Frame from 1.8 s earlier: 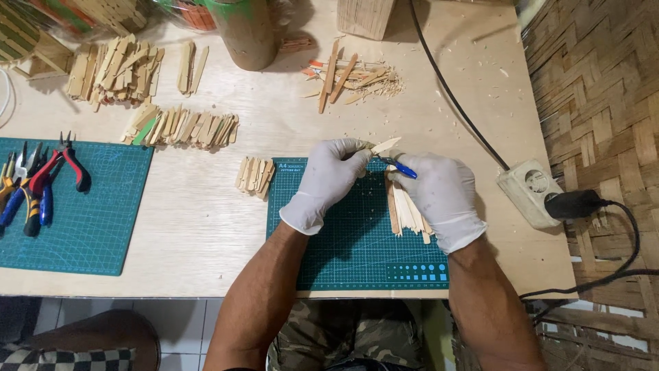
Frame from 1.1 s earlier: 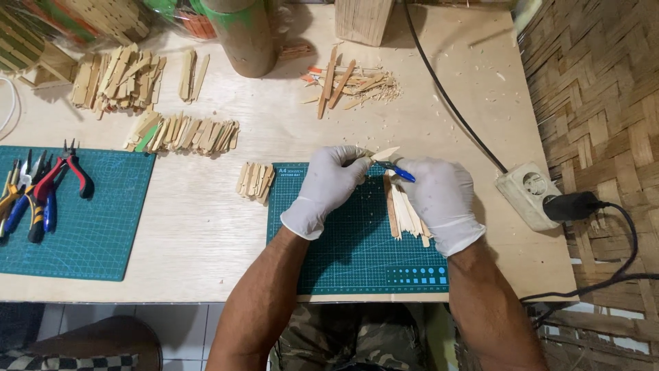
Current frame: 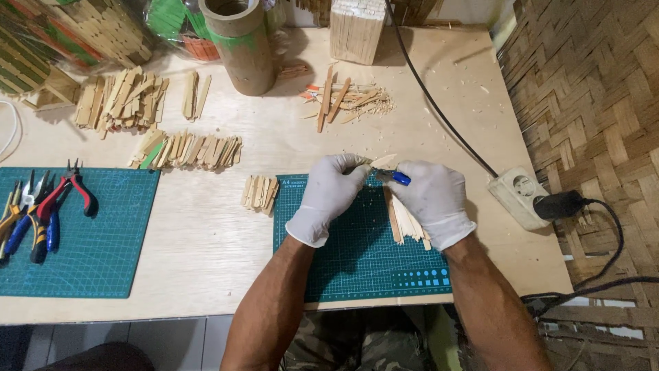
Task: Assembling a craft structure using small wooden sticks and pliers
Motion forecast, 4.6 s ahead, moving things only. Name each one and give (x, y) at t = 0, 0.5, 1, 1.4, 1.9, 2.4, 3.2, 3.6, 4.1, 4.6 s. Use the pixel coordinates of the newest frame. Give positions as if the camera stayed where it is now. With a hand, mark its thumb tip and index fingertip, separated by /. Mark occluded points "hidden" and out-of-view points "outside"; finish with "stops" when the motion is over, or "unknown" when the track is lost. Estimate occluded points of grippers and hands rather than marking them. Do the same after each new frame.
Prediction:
blue-handled cutting pliers: (393, 176) (390, 176) (385, 176) (390, 177) (397, 179) (397, 181) (413, 129) (420, 137) (423, 139) (420, 142)
flat pale wooden craft stick: (378, 163) (375, 163) (372, 162) (372, 164) (373, 162) (374, 165) (364, 143) (382, 160) stops
left hand: (369, 171)/(375, 165) (368, 170)/(372, 166) (362, 170)/(368, 169) (364, 172)/(371, 171) (364, 170)/(369, 174) (366, 174)/(370, 175) (361, 153)/(365, 157) (380, 166)/(383, 172) (381, 163)/(391, 163) (384, 165)/(386, 170)
right hand: (385, 180)/(401, 182) (383, 180)/(399, 184) (376, 181)/(395, 183) (384, 184)/(387, 175) (380, 177)/(391, 183) (382, 177)/(404, 192) (402, 122)/(390, 127) (382, 152)/(386, 147) (384, 140)/(400, 152) (383, 144)/(401, 157)

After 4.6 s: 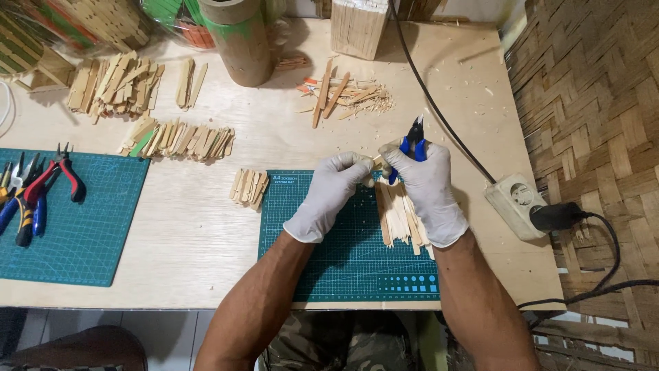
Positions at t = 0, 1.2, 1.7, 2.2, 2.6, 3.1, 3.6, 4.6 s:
blue-handled cutting pliers: (413, 143) (435, 143) (422, 144) (411, 143) (418, 141) (418, 141) (384, 168) (381, 169)
flat pale wooden craft stick: (377, 161) (374, 145) (352, 144) (333, 133) (387, 160) (384, 134) (374, 125) (375, 132)
left hand: (375, 165)/(377, 170) (347, 134)/(361, 150) (369, 152)/(372, 139) (359, 140)/(362, 140) (387, 184)/(391, 179) (371, 163)/(379, 159) (358, 153)/(362, 163) (355, 157)/(363, 159)
right hand: (374, 143)/(392, 157) (388, 144)/(403, 138) (380, 142)/(396, 151) (376, 148)/(389, 154) (384, 145)/(400, 148) (388, 131)/(394, 153) (367, 167)/(371, 160) (361, 177)/(373, 176)

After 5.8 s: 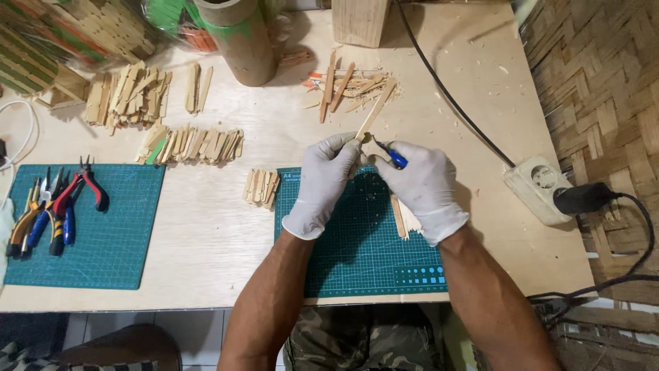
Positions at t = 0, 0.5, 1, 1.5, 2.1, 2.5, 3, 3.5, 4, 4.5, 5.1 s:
blue-handled cutting pliers: (392, 155) (440, 127) (409, 179) (396, 179) (402, 156) (422, 145) (428, 146) (426, 148) (434, 133) (440, 130) (437, 127)
flat pale wooden craft stick: (375, 111) (393, 136) (379, 143) (348, 140) (354, 139) (347, 133) (378, 140) (379, 145) (389, 140) (392, 138) (383, 130)
left hand: (360, 145)/(368, 139) (375, 158)/(382, 152) (368, 140)/(376, 142) (343, 127)/(348, 123) (344, 132)/(349, 127) (367, 132)/(364, 128) (372, 153)/(374, 132) (369, 153)/(370, 129) (373, 153)/(378, 149) (373, 148)/(381, 146) (367, 144)/(372, 144)
right hand: (369, 157)/(385, 158) (399, 125)/(409, 134) (384, 165)/(380, 160) (361, 169)/(360, 163) (365, 153)/(376, 138) (378, 139)/(391, 134) (390, 137)/(399, 133) (393, 140)/(400, 136) (394, 135)/(405, 119) (397, 125)/(410, 119) (400, 137)/(410, 118)

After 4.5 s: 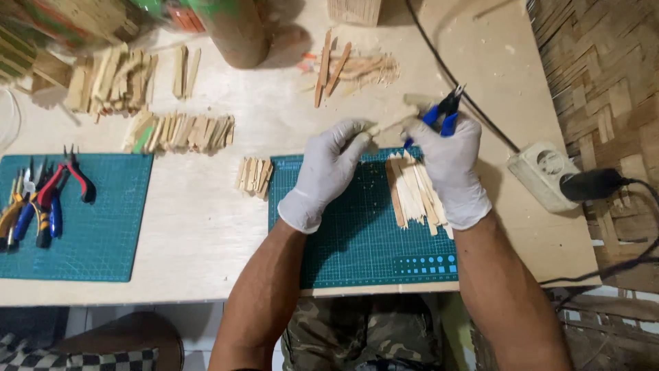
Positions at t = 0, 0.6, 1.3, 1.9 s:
flat pale wooden craft stick: (391, 123) (382, 113) (388, 119) (348, 112)
left hand: (371, 133)/(379, 132) (365, 129)/(370, 129) (375, 131)/(377, 130) (368, 132)/(364, 114)
right hand: (397, 108)/(410, 102) (399, 121)/(411, 100) (402, 112)/(406, 115) (417, 108)/(418, 109)

